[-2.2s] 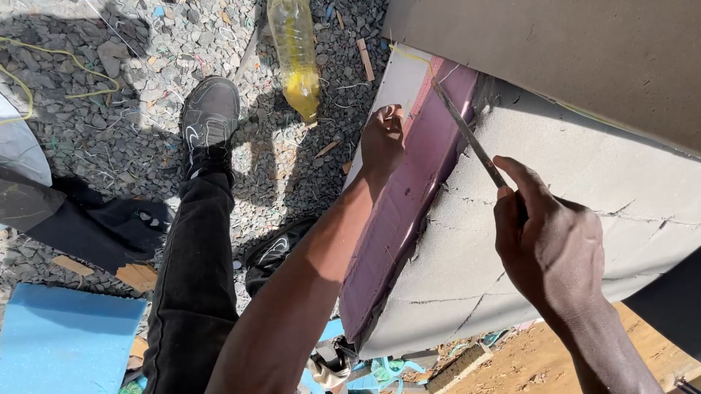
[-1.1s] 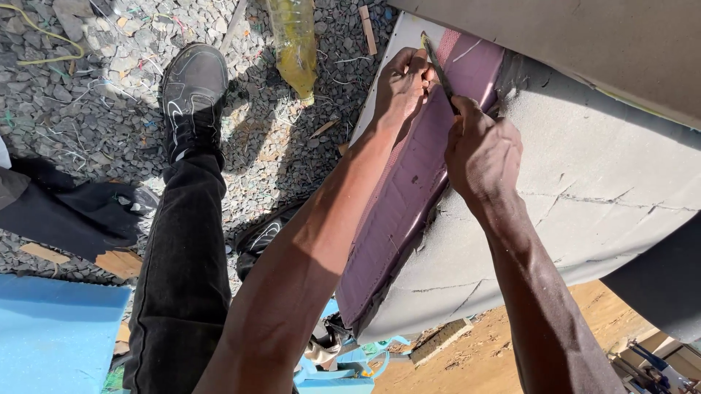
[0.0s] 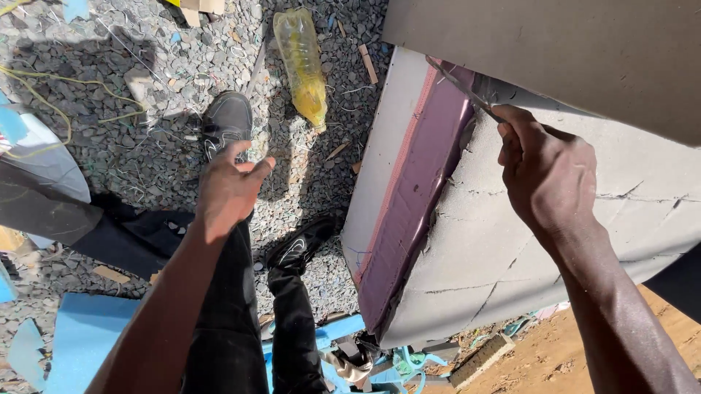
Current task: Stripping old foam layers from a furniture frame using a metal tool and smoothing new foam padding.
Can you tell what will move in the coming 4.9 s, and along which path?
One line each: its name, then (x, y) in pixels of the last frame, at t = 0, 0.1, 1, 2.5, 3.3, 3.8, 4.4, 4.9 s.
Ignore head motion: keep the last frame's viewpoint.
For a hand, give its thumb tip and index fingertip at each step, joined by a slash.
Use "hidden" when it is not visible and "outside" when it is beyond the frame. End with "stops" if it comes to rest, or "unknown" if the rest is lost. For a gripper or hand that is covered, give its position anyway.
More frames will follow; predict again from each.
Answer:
long metal knife: (469, 93) (478, 83) (497, 79) (487, 74) (494, 83) (492, 97) (507, 117) (504, 121)
thin purple foam strip: (421, 186) (421, 186) (440, 154) (472, 125) (461, 132) (461, 136) (462, 135) (457, 139)
left hand: (271, 156)/(244, 140) (332, 157)/(314, 147) (437, 90)/(437, 83) (445, 70)/(452, 68) (442, 70)/(443, 72) (438, 78)/(448, 76) (436, 76)/(444, 78) (435, 73)/(436, 77)
right hand: (513, 130)/(494, 114) (529, 122)/(499, 100) (512, 126)/(488, 80) (539, 123)/(512, 93) (516, 107)/(501, 97) (518, 121)/(501, 103) (536, 140)/(515, 128) (539, 152)/(516, 133)

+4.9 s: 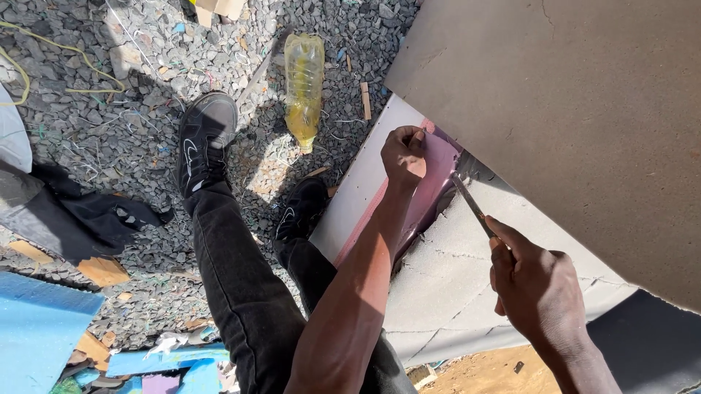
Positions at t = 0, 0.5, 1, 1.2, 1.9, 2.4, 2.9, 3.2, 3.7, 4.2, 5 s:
long metal knife: (473, 206) (467, 209) (455, 203) (459, 216) (426, 173) (420, 180) (418, 187) (437, 252) (431, 257) (422, 256) (401, 247)
thin purple foam strip: (427, 195) (418, 196) (419, 195) (416, 199) (412, 202) (407, 197) (403, 196) (398, 194) (387, 196) (376, 204) (367, 213)
left hand: (420, 133)/(420, 136) (412, 135)/(412, 137) (406, 137)/(408, 138) (397, 145)/(400, 145) (390, 144)/(388, 144) (370, 153)/(370, 150) (367, 153)/(363, 154) (359, 153)/(354, 152) (345, 156)/(342, 156) (326, 168)/(328, 168) (306, 182)/(310, 181)
right hand: (497, 242)/(481, 218) (491, 246)/(480, 229) (472, 221)/(471, 253) (477, 237)/(475, 271) (456, 214)/(452, 238) (444, 220)/(449, 245) (446, 228)/(443, 251) (460, 287)/(460, 315) (446, 282)/(453, 312) (438, 279)/(442, 305) (426, 279)/(428, 302)

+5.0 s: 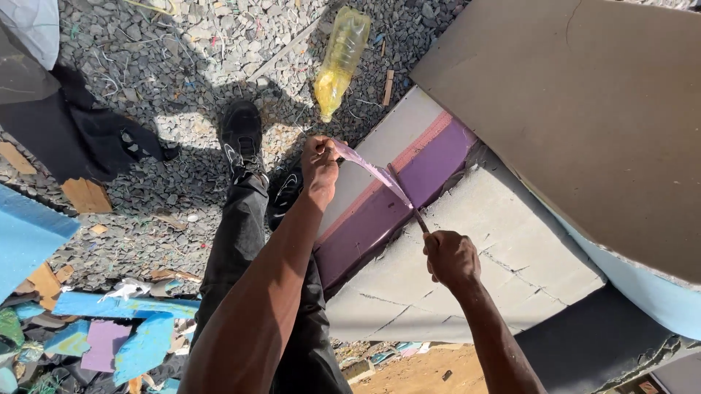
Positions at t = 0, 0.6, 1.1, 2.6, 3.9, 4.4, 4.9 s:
long metal knife: (412, 206) (401, 194) (401, 213) (389, 254) (367, 227) (362, 238) (364, 258)
thin purple foam strip: (378, 176) (371, 181) (362, 180) (333, 186) (311, 194) (299, 202) (290, 206)
left hand: (329, 134)/(332, 136) (315, 144)/(316, 146) (299, 143)/(300, 146) (260, 138)/(262, 138) (227, 160)/(232, 157) (209, 175)/(212, 172) (192, 176)/(196, 172)
right hand: (429, 237)/(426, 257) (416, 226)/(417, 246) (413, 245)/(411, 264) (402, 290)/(400, 310) (381, 258)/(380, 274) (378, 269)/(375, 284) (375, 284)/(374, 301)

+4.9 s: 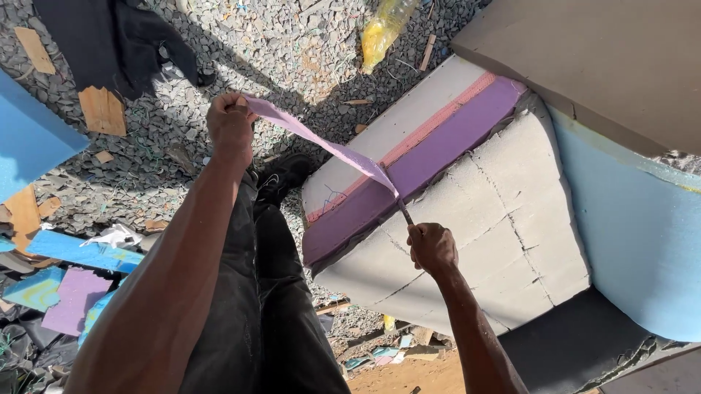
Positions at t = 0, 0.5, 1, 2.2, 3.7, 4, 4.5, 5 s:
long metal knife: (401, 205) (398, 222) (393, 227) (378, 227) (364, 251) (361, 240) (366, 241) (374, 244)
thin purple foam strip: (331, 147) (318, 147) (307, 147) (282, 155) (249, 160) (248, 160) (365, 118) (356, 102)
left hand: (240, 96)/(243, 94) (223, 93)/(227, 91) (209, 97)/(211, 94) (174, 95)/(171, 92) (121, 96)/(118, 96) (117, 99)/(114, 100) (304, 186)/(288, 187) (349, 187)/(341, 184)
right hand: (410, 231)/(408, 248) (408, 246)/(405, 264) (402, 255)/(401, 275) (389, 246)/(386, 266) (374, 276)/(374, 299) (367, 261)/(366, 283) (373, 259)/(372, 277) (382, 269)/(380, 289)

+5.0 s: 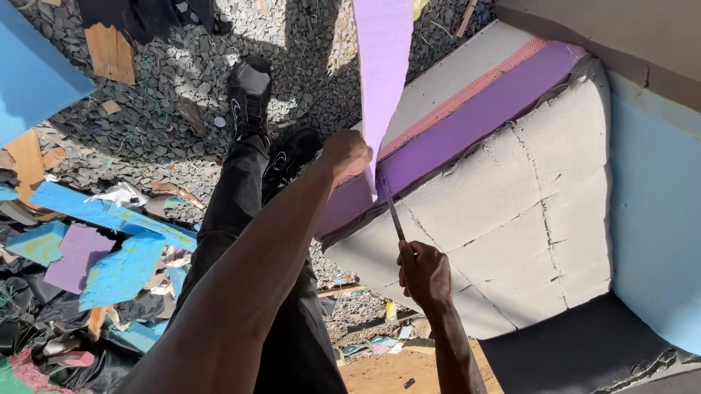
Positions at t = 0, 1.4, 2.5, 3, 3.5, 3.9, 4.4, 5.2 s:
long metal knife: (393, 216) (369, 212) (349, 202) (348, 212) (346, 217) (348, 233) (345, 240) (328, 245)
thin purple foam strip: (383, 60) (248, 117) (214, 133) (215, 136) (207, 136) (202, 133) (191, 132) (165, 142)
left hand: (367, 156)/(358, 154) (326, 169)/(314, 180) (299, 174)/(294, 193) (293, 178)/(290, 193) (298, 195)/(291, 190) (297, 197)/(290, 183) (285, 187)/(275, 182) (259, 195)/(257, 193)
right hand: (400, 244)/(396, 265) (382, 236)/(380, 252) (367, 236)/(366, 252) (364, 240)/(364, 258) (363, 243)/(363, 261) (364, 260)/(364, 278) (357, 266)/(357, 283) (343, 276)/(342, 297)

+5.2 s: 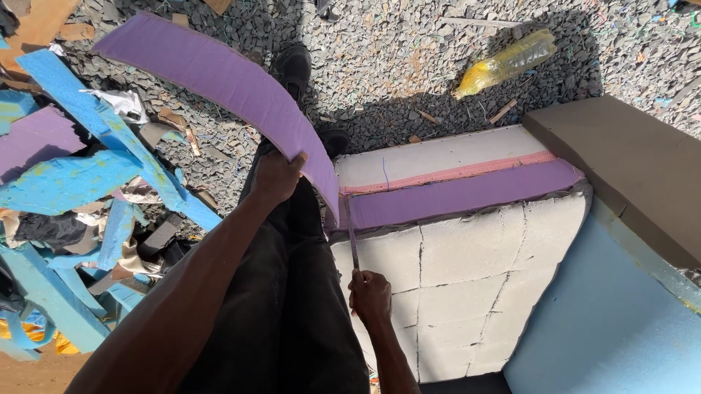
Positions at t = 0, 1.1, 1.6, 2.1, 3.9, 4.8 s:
long metal knife: (353, 241) (358, 215) (356, 211) (357, 224) (346, 241) (346, 226)
thin purple foam strip: (235, 84) hidden hidden hidden (315, 49) (315, 49)
left hand: (299, 172)/(296, 170) (351, 200)/(343, 199) (350, 207)/(343, 206) (347, 209)/(340, 200) (346, 204)/(346, 207) (352, 196)/(352, 200)
right hand: (356, 273)/(349, 292) (369, 240)/(368, 233) (367, 241)/(365, 233) (366, 250)/(363, 242) (349, 260)/(346, 251) (345, 242)/(345, 233)

